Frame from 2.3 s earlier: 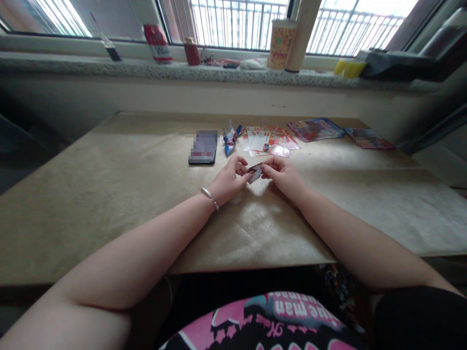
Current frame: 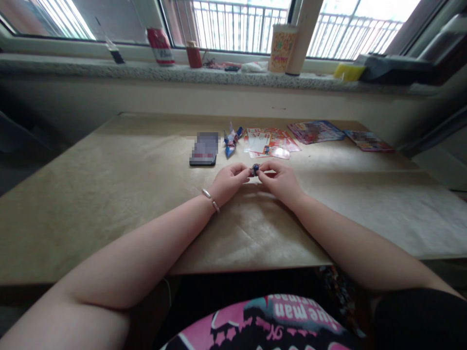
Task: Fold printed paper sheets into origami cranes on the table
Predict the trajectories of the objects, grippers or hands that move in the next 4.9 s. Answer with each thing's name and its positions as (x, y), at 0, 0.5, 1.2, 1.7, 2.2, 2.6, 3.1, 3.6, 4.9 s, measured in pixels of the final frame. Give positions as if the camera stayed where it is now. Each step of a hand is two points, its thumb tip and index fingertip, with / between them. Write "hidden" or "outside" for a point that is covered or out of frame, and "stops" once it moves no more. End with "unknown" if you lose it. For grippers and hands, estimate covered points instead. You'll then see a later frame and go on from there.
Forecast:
left hand: (254, 171)/(250, 178) (251, 168)/(244, 171) (249, 170)/(243, 170) (255, 169)/(246, 169) (256, 169)/(251, 175) (258, 172)/(247, 177) (254, 170)/(248, 169) stops
right hand: (256, 171)/(258, 176) (261, 168)/(262, 170) (262, 171)/(263, 170) (255, 169)/(258, 172) (254, 170)/(257, 172) (254, 168)/(258, 174) (253, 169)/(258, 174) (256, 165)/(260, 167) (257, 162)/(257, 165)

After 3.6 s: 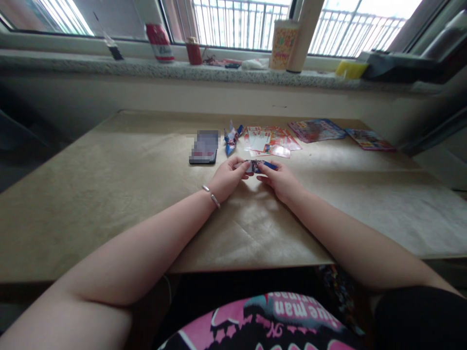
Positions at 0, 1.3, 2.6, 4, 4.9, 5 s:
left hand: (254, 162)/(247, 167) (255, 162)/(249, 169) (252, 162)/(248, 170) (258, 164)/(256, 173) (253, 159)/(247, 166) (253, 158)/(247, 166)
right hand: (257, 163)/(260, 166) (258, 160)/(258, 164) (259, 157)/(262, 160) (253, 162)/(257, 164) (259, 153)/(260, 161) (258, 154)/(260, 161)

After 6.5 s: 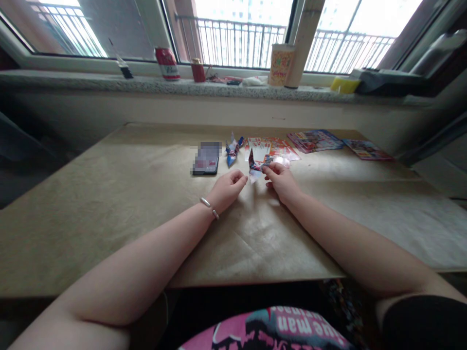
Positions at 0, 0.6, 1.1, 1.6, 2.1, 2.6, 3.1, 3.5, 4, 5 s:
blue patterned origami crane: (255, 167) (240, 154) (234, 148) stops
red and blue printed paper sheet: (271, 156) (271, 156) (271, 156) (271, 156) (273, 155) (275, 156) (259, 178) (258, 187) (260, 190) (256, 186)
left hand: (247, 178)/(243, 187) (239, 186)/(233, 192) (239, 182)/(233, 188) (239, 184)/(233, 189) (240, 184)/(234, 189) (239, 185)/(234, 189) (248, 187)/(249, 175) (243, 189)/(243, 184) (255, 205)/(249, 181) (251, 194)/(246, 180)
right hand: (259, 166)/(265, 172) (245, 156)/(247, 157) (242, 147)/(243, 147) (244, 150)/(249, 141) (270, 167)/(272, 156) (275, 167)/(277, 165) (261, 194)/(254, 189) (268, 186)/(262, 177) (267, 189)/(261, 179) (266, 194)/(257, 189)

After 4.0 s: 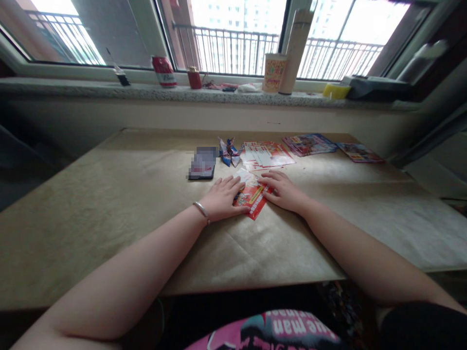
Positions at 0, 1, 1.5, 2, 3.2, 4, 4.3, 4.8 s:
left hand: (251, 209)/(245, 185) (247, 198)/(242, 184) (243, 190)/(243, 184) (250, 191)/(246, 175) (249, 198)/(250, 192) (245, 197)/(247, 189) (244, 197)/(245, 184) (248, 194)/(245, 181)
right hand: (263, 193)/(257, 183) (261, 198)/(253, 193) (268, 196)/(262, 201) (268, 189)/(266, 193) (263, 195)/(261, 193) (260, 197)/(255, 195) (260, 195)/(254, 193) (258, 194)/(253, 192)

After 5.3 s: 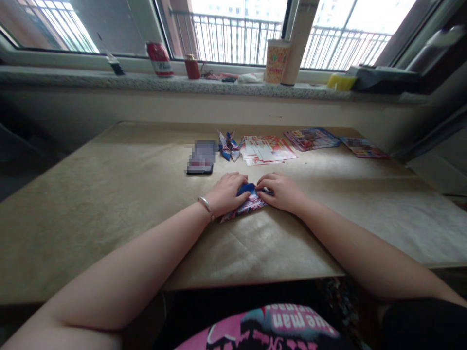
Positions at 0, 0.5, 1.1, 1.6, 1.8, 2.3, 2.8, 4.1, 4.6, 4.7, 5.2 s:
red and blue printed paper sheet: (248, 200) (247, 199) (250, 188) (251, 189) (251, 189) (253, 192) (253, 195) (247, 187) (247, 190) (247, 191) (256, 189)
left hand: (250, 194)/(249, 186) (245, 185)/(247, 178) (245, 178)/(244, 175) (246, 177)/(247, 176) (247, 178)/(248, 177) (247, 179)/(251, 177) (247, 181)/(252, 178) (241, 175)/(244, 170) (242, 175)/(245, 173) (242, 175)/(244, 174) (248, 190)/(248, 189)
right hand: (258, 194)/(255, 193) (258, 190)/(255, 186) (259, 182)/(259, 178) (259, 181)/(255, 177) (259, 181)/(255, 177) (258, 181)/(255, 177) (258, 180)/(255, 178) (249, 176)/(247, 172) (248, 172)/(247, 173) (248, 171)/(247, 173) (249, 173)/(250, 176)

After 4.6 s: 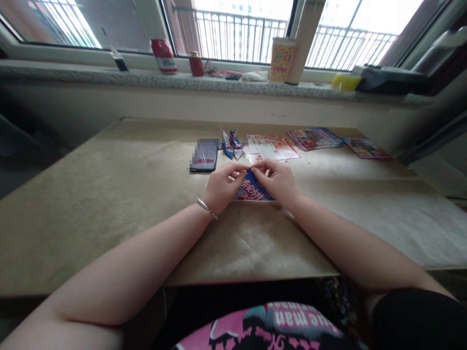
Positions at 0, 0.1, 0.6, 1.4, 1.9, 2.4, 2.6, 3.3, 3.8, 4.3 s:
left hand: (246, 174)/(249, 171) (246, 173)/(248, 172) (252, 188)/(251, 188) stops
right hand: (252, 170)/(251, 171) (252, 170)/(251, 172) (252, 172)/(253, 175) (251, 169)/(253, 173) (254, 186)/(255, 183) (250, 192)/(255, 183) (250, 192)/(256, 183) (258, 194)/(264, 184) (271, 197)/(279, 190) (283, 199)/(290, 192)

